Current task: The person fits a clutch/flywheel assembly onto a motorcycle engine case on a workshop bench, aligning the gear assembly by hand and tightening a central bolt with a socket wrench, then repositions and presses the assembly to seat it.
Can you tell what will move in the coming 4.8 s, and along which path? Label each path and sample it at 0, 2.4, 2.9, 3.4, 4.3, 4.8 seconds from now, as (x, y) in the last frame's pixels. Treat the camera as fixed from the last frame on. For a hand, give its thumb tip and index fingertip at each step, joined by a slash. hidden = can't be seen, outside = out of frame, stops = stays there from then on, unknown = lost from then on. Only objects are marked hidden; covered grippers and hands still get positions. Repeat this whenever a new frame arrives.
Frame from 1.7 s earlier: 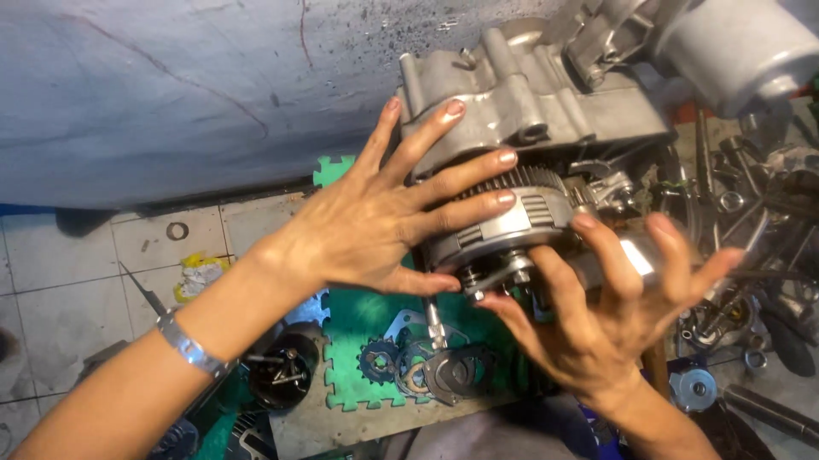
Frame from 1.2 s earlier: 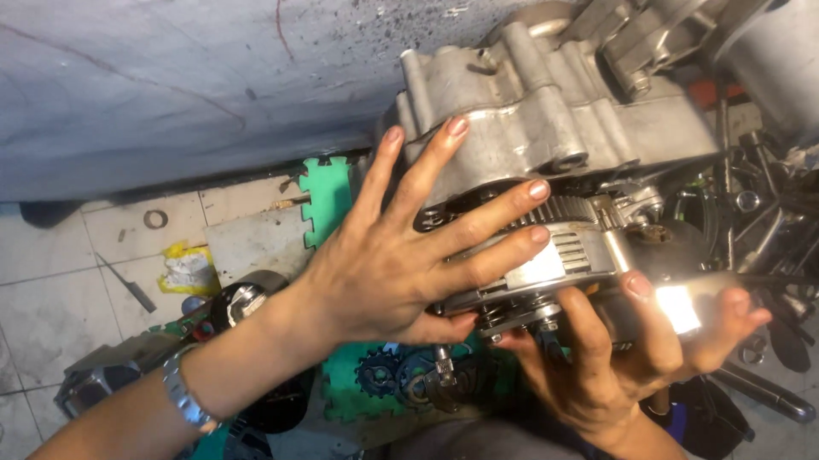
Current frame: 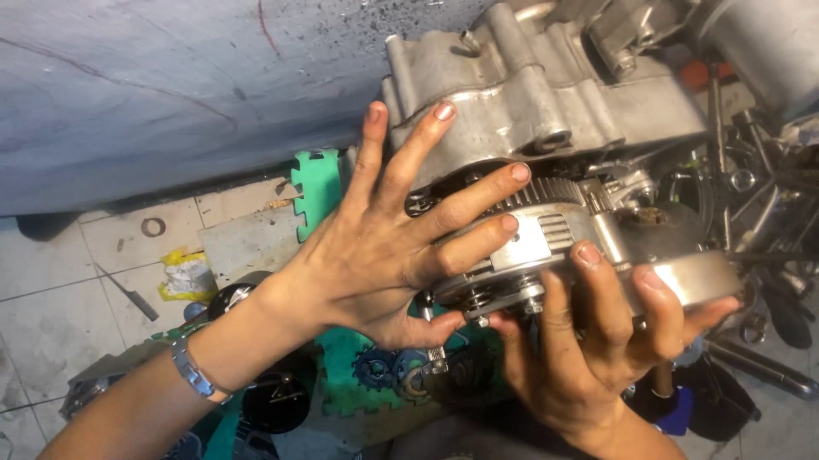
T-handle socket wrench: hidden (765, 284) (599, 417) (551, 407) (515, 391) (515, 384)
left hand: (465, 306)/(513, 216) (524, 281)/(539, 277) (464, 308)/(563, 311) (469, 304)/(552, 309) (460, 311)/(459, 207) (468, 310)/(474, 208)
right hand: (498, 316)/(541, 276) (783, 336)/(781, 306) (566, 432)/(605, 443) (562, 446)/(574, 395) (523, 411)/(533, 353) (519, 405)/(529, 346)

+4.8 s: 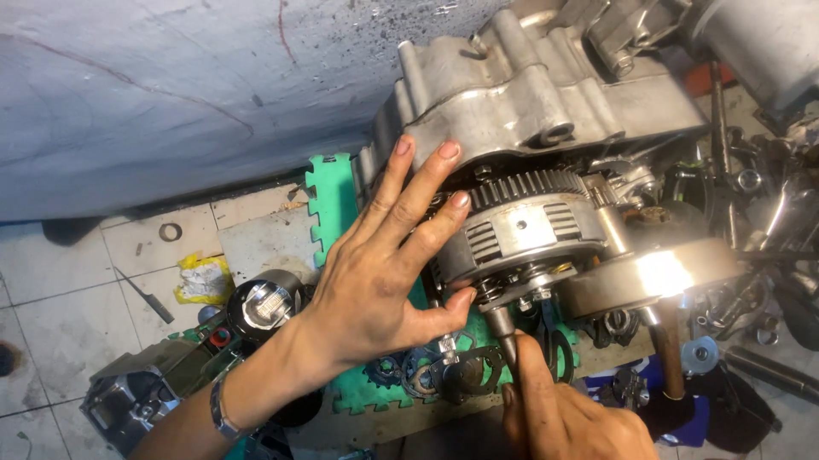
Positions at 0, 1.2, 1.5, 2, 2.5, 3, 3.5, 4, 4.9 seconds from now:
T-handle socket wrench: (517, 371) (516, 360) (519, 366) (561, 378) hidden hidden hidden hidden hidden
left hand: (469, 295)/(469, 197) (486, 304)/(471, 190) (504, 266)/(560, 257) (490, 286)/(554, 241) (469, 304)/(473, 286) (470, 294)/(478, 279) (503, 313)/(490, 307) (512, 301)/(490, 314) (506, 295)/(493, 296)
right hand: (522, 391)/(530, 334) (509, 390)/(483, 352) (517, 372)/(476, 337) (553, 402)/(553, 357) (701, 235)/(735, 218) (638, 293)/(712, 228) (590, 295)/(679, 236) (594, 304)/(677, 236) (594, 301)/(674, 233)

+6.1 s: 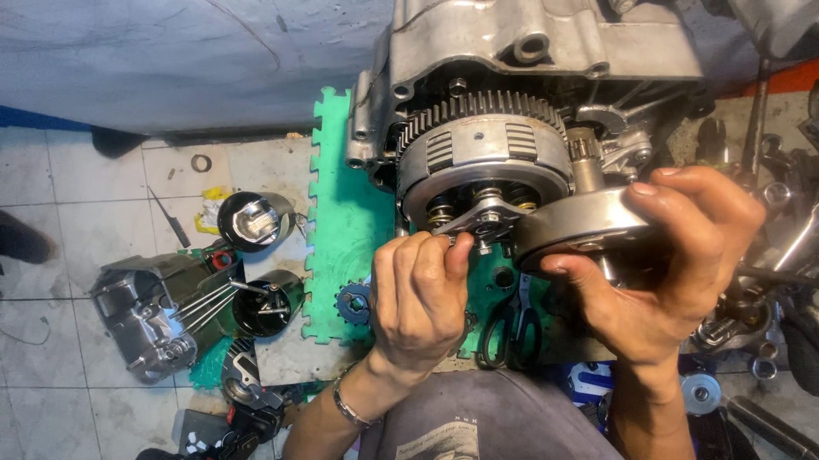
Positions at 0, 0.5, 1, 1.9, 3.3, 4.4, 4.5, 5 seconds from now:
small clutch spring bolt: (452, 238) (448, 250) (461, 296) (451, 261) (451, 261) hidden hidden hidden
left hand: (465, 231)/(435, 231) (451, 264)/(433, 254) (482, 294)/(457, 288) (389, 270)/(390, 262) (430, 279)/(423, 267) (452, 272)/(448, 261) (450, 274)/(451, 259) (453, 253)/(350, 135)
right hand: (544, 263)/(642, 201) (537, 258)/(637, 200) (543, 257)/(640, 201) (544, 258)/(647, 206) (538, 257)/(639, 202) (541, 262)/(639, 202) (541, 260)/(639, 203) (516, 238)/(604, 183)

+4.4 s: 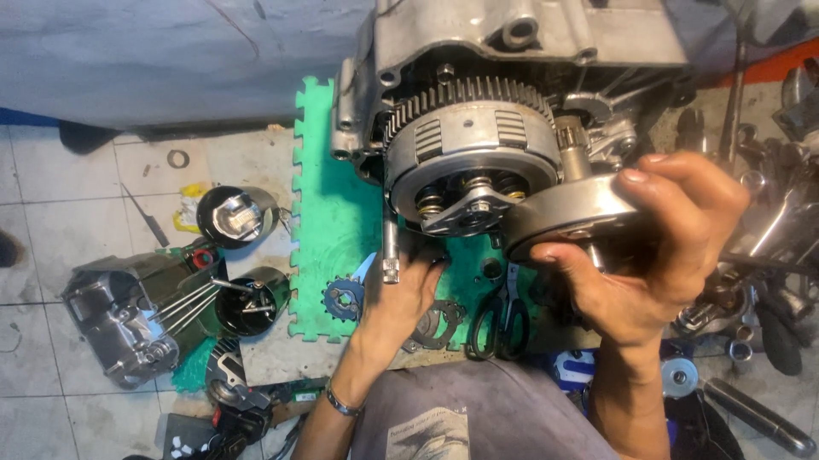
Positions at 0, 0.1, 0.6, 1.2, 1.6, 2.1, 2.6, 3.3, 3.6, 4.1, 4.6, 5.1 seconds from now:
small clutch spring bolt: hidden hidden hidden hidden hidden hidden (474, 216) (480, 203) (464, 219) (444, 240) (428, 257) (428, 257)
left hand: (441, 267)/(436, 256) (439, 268)/(440, 253) (446, 242)/(342, 119) (456, 233)/(418, 89) (451, 229)/(423, 101) (454, 230)/(417, 91) (455, 230)/(418, 90) (450, 209)/(418, 65) (459, 211)/(427, 70) (460, 213)/(420, 78) (468, 206)/(421, 81) (463, 212)/(410, 77)
right hand: (533, 248)/(627, 186) (533, 247)/(627, 188) (509, 225)/(596, 166) (539, 189)/(556, 179) (543, 196)/(556, 185) (529, 205)/(554, 189) (491, 208)/(498, 203) (491, 195)/(501, 196) (473, 292)/(489, 292) (453, 335)/(473, 228) (513, 311)/(525, 294) (702, 284)/(639, 210)

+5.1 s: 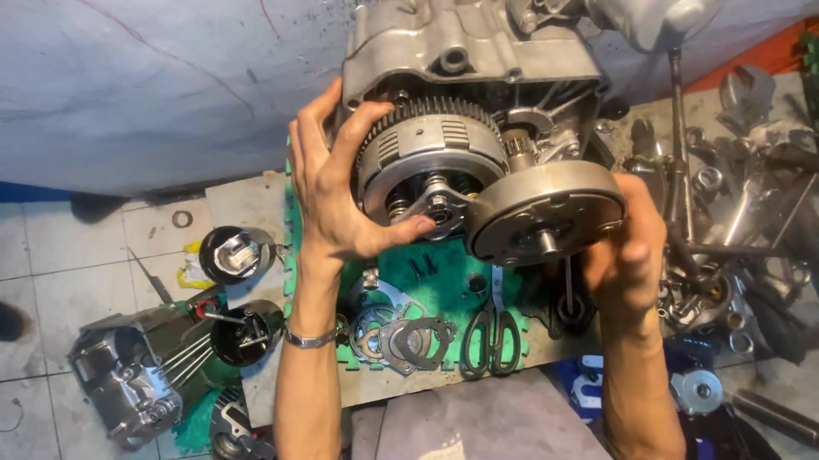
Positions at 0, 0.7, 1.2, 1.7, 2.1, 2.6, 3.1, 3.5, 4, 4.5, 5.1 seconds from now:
motorcycle engine with clutch assembly: (473, 128) (473, 146) (482, 150) (473, 150) (469, 142) (470, 139) (465, 138) (475, 117) (464, 123) (476, 129) (469, 138)
left hand: (436, 216)/(379, 110) (382, 183)/(362, 139) (311, 109)/(344, 107) (314, 130)/(329, 143) (303, 125)/(322, 127) (387, 322)/(364, 223) (404, 242)/(387, 274) (414, 284)/(400, 268) (431, 279)/(393, 233) (468, 221)/(463, 162) (356, 202)/(347, 181)
right hand: (643, 249)/(590, 202) (571, 224)/(564, 189) (586, 231)/(589, 188) (585, 194)/(600, 166) (577, 176)/(587, 159) (590, 153)/(586, 149) (624, 222)/(605, 172) (610, 197)/(607, 151) (628, 204)/(625, 146) (501, 137)/(524, 106) (618, 166)/(585, 145)

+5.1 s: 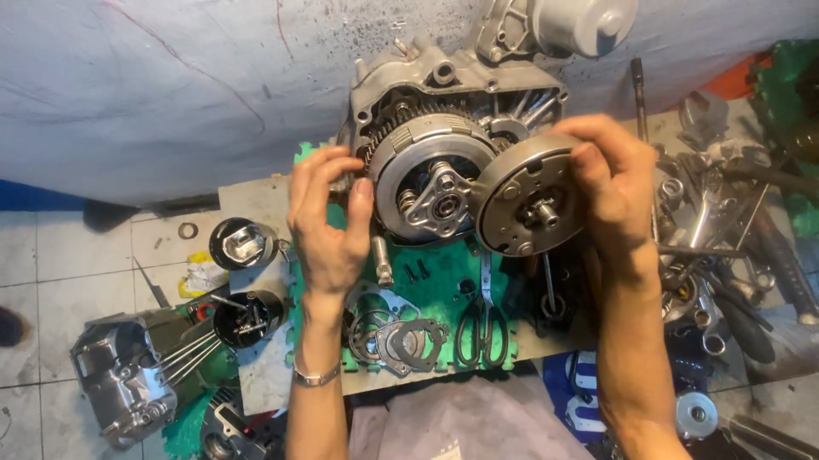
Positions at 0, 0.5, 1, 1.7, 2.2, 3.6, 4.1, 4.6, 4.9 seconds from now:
motorcycle engine with clutch assembly: (461, 147) (461, 146) (453, 143) (447, 122) (457, 112) (462, 120) stops
workbench with green foam mat: (486, 262) (486, 262) (486, 262) (486, 262) (486, 262) (462, 260) (469, 264) (467, 254) (470, 249)
left hand: (364, 185)/(356, 167) (337, 200)/(345, 162) (323, 100)/(334, 89) (337, 77)/(370, 74) (336, 92)/(361, 88) (227, 190)/(234, 172) (238, 197)/(240, 177) (229, 200)/(238, 177) (198, 200)/(181, 152)
right hand: (577, 151)/(554, 141) (601, 154)/(562, 136) (576, 185)/(566, 118) (559, 181)/(572, 140) (582, 163)/(584, 124) unknown

